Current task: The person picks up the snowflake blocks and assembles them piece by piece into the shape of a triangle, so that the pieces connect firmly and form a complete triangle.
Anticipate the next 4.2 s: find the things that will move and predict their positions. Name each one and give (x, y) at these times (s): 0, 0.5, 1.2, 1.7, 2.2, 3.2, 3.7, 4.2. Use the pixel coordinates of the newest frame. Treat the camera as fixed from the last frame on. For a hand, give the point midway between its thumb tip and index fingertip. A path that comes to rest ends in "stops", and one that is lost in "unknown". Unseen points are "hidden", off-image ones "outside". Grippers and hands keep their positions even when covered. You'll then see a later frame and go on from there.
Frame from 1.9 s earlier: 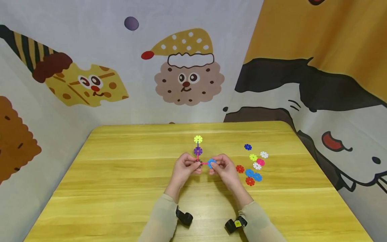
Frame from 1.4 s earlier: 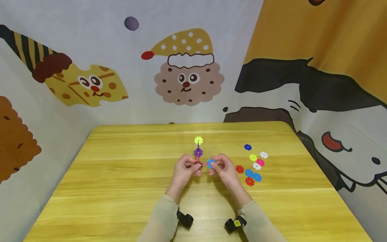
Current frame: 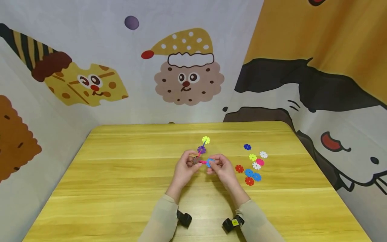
multicolored snowflake block assembly: (201, 151) (198, 152) (198, 151) (198, 150) (200, 148) (194, 148) (191, 150) (187, 151)
light blue snowflake block: (209, 163) (209, 162) (209, 163) (207, 163) (210, 160) (206, 158) (204, 161) (200, 162)
right hand: (210, 161) (209, 161) (211, 161) (209, 162) (212, 160) (210, 159) (218, 160) (240, 166)

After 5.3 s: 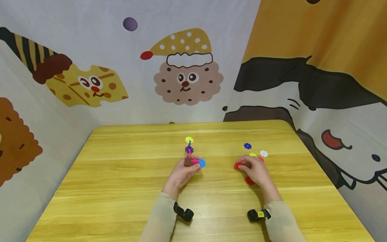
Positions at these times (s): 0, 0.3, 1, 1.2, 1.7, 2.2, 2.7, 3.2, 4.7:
red snowflake block: (238, 166) (223, 166) (210, 165) (210, 165) (210, 163) (209, 160) (207, 160) stops
left hand: (200, 163) (201, 163) (202, 163) (202, 163) (204, 162) (209, 161) (206, 161) (203, 159) (202, 160)
right hand: (239, 165) (225, 165) (212, 164) (212, 164) (212, 163) (212, 162) (226, 163) (255, 166) (264, 162)

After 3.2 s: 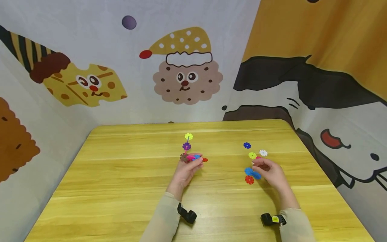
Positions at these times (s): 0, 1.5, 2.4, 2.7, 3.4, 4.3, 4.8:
pink snowflake block: (259, 158) (260, 161) (240, 162) (221, 162) (211, 163) (209, 162) (208, 162)
right hand: (255, 165) (263, 162) (245, 161) (226, 163) (215, 164) stops

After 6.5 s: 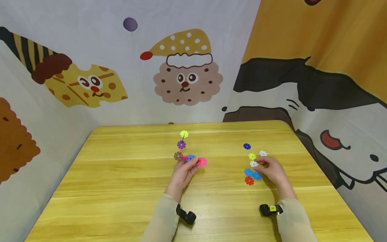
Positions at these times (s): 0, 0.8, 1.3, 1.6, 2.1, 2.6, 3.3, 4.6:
multicolored snowflake block assembly: (181, 147) (182, 148) (182, 149) (183, 149) (184, 149) (185, 149) (191, 155) (193, 167)
light blue snowflake block: (190, 158) (190, 158) (191, 159) (191, 159) (193, 160) (194, 161) (203, 163) (206, 174)
red snowflake block: (198, 161) (198, 161) (199, 161) hidden hidden hidden (209, 162) (211, 173)
pink snowflake block: (202, 162) (202, 162) (203, 162) (204, 163) (205, 163) (207, 163) (215, 162) (217, 171)
white snowflake block: (254, 164) (253, 163) (225, 163) (215, 164) (212, 163) (213, 162) (222, 160) (224, 169)
right hand: (256, 165) (257, 162) (229, 165) (219, 165) (216, 165) (217, 164) (226, 163) (226, 169)

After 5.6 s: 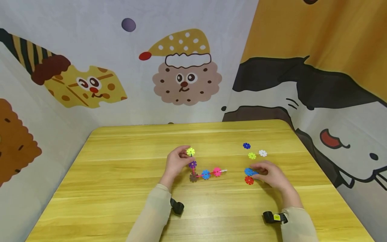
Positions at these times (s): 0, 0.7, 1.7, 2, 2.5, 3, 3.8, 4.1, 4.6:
light blue snowflake block: (249, 172) (248, 169) (204, 153) (200, 151) stops
right hand: (253, 172) (250, 168) (208, 153) (204, 151) (201, 151) (201, 152) (221, 153) (243, 160) (259, 172)

